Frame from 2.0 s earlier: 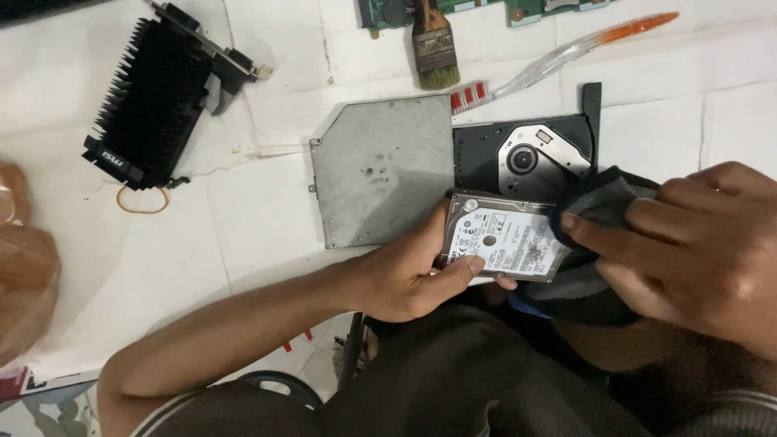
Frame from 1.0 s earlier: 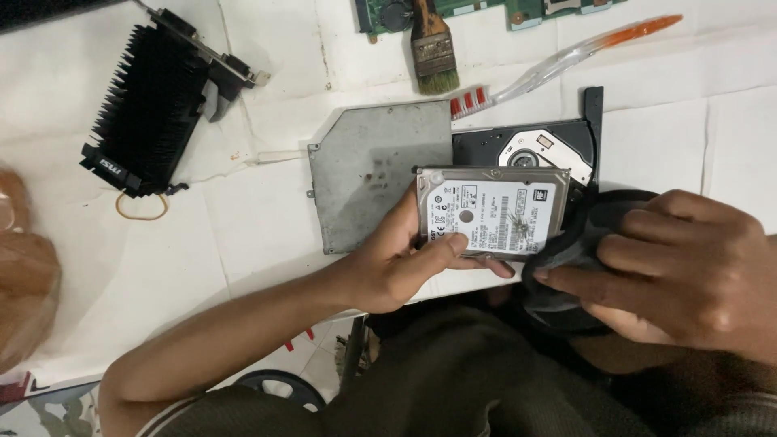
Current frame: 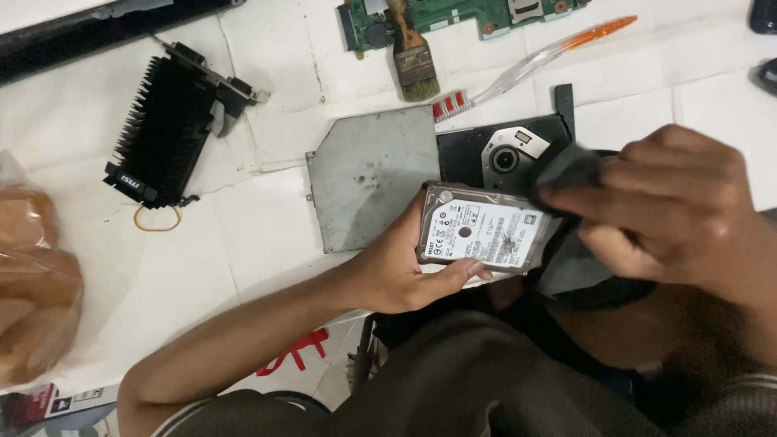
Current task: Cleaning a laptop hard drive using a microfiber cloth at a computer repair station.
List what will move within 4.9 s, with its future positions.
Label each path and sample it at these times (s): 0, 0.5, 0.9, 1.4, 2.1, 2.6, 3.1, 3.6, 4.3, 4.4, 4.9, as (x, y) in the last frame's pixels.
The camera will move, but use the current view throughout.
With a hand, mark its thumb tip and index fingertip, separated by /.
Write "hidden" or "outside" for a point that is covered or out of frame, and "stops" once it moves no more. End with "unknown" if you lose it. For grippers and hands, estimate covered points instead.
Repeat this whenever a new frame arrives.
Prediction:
silver and black laptop hard drive: (483, 229) (492, 242) (490, 246) (488, 240) (485, 247) (482, 255) stops
gray and blue microfiber cloth: (585, 233) (589, 215) (584, 218) (586, 219) (583, 219) (581, 221) (580, 221) (579, 223) stops
left hand: (475, 272)/(477, 206) (475, 278)/(479, 219) (477, 281)/(481, 225) (475, 279)/(484, 225) (476, 298)/(482, 230) (473, 310)/(485, 231) (474, 314)/(487, 230) (475, 316)/(487, 232) (478, 318)/(492, 239) (479, 316)/(492, 238) (479, 310)/(487, 243)
right hand: (576, 209)/(551, 207) (516, 250)/(533, 228) (505, 276)/(528, 246) (510, 266)/(526, 253) (520, 261)/(515, 266) (514, 273)/(512, 269) (510, 266)/(514, 266) (516, 270)/(525, 270) (508, 279)/(517, 270) (511, 278)/(522, 273) (500, 279)/(520, 266)

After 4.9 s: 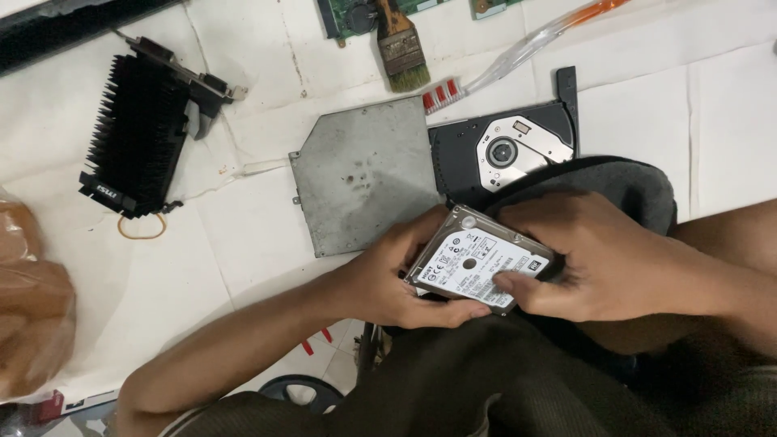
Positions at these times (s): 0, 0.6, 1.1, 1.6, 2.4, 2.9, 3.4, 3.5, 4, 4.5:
silver and black laptop hard drive: (481, 260) (564, 215) (458, 275) (448, 238) (456, 255) (446, 246) (447, 248) (444, 248) (449, 246) (449, 253)
gray and blue microfiber cloth: (583, 221) (594, 249) (569, 224) (562, 229) (534, 224) (509, 241) (517, 243) (524, 242) (517, 242) (522, 229)
left hand: (479, 316)/(486, 244) (457, 258)/(474, 275) (454, 327)/(483, 180) (463, 261)/(495, 273) (462, 324)/(485, 313) (458, 314)/(457, 314) (458, 320)/(459, 319) (459, 320)/(456, 318) (464, 314)/(469, 315) (460, 328)/(496, 272)
right hand: (501, 280)/(523, 264) (589, 239)/(623, 252) (489, 294)/(501, 273) (527, 257)/(523, 238) (492, 235)/(460, 213) (474, 293)/(435, 270) (476, 282)/(442, 268) (485, 288)/(453, 267) (476, 276)/(433, 265) (548, 206)/(500, 181)

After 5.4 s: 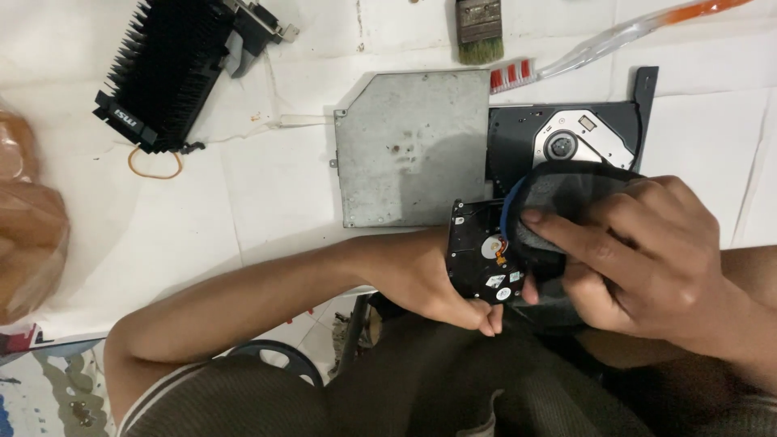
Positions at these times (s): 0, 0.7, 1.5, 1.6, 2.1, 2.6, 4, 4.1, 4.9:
left hand: (491, 322)/(530, 306) (489, 323)/(495, 324) (496, 324)/(541, 273) (496, 324)/(542, 272) (498, 321)/(531, 304) (495, 326)/(526, 307) (493, 323)/(540, 278) (494, 325)/(539, 281) (497, 323)/(525, 309)
right hand: (587, 240)/(539, 218) (516, 293)/(479, 274) (605, 228)/(560, 205) (607, 229)/(559, 205) (573, 243)/(543, 230) (533, 275)/(509, 259) (591, 224)/(545, 220) (588, 223)/(546, 220) (543, 260)/(542, 217)

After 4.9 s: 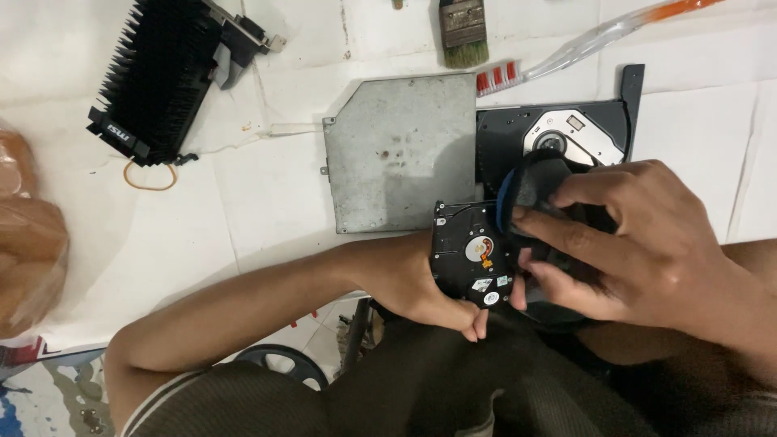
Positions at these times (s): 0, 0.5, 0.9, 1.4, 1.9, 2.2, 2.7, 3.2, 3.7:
gray and blue microfiber cloth: (559, 237) (577, 243) (577, 244) (578, 244) (576, 243) (577, 244) (577, 244) (578, 244) (557, 246)
left hand: (486, 325)/(514, 310) (486, 327)/(515, 308) (485, 324)/(516, 308) (486, 327)/(518, 307) (486, 328)/(514, 310) (483, 326)/(516, 311) (486, 327)/(519, 306) (499, 311)/(513, 308) (455, 208)/(496, 305)
right hand: (530, 260)/(528, 218) (532, 260)/(500, 252) (518, 265)/(496, 250) (514, 271)/(495, 249) (533, 253)/(510, 263) (524, 247)/(502, 269) (525, 259)/(498, 267) (530, 260)/(508, 258) (501, 305)/(503, 299)

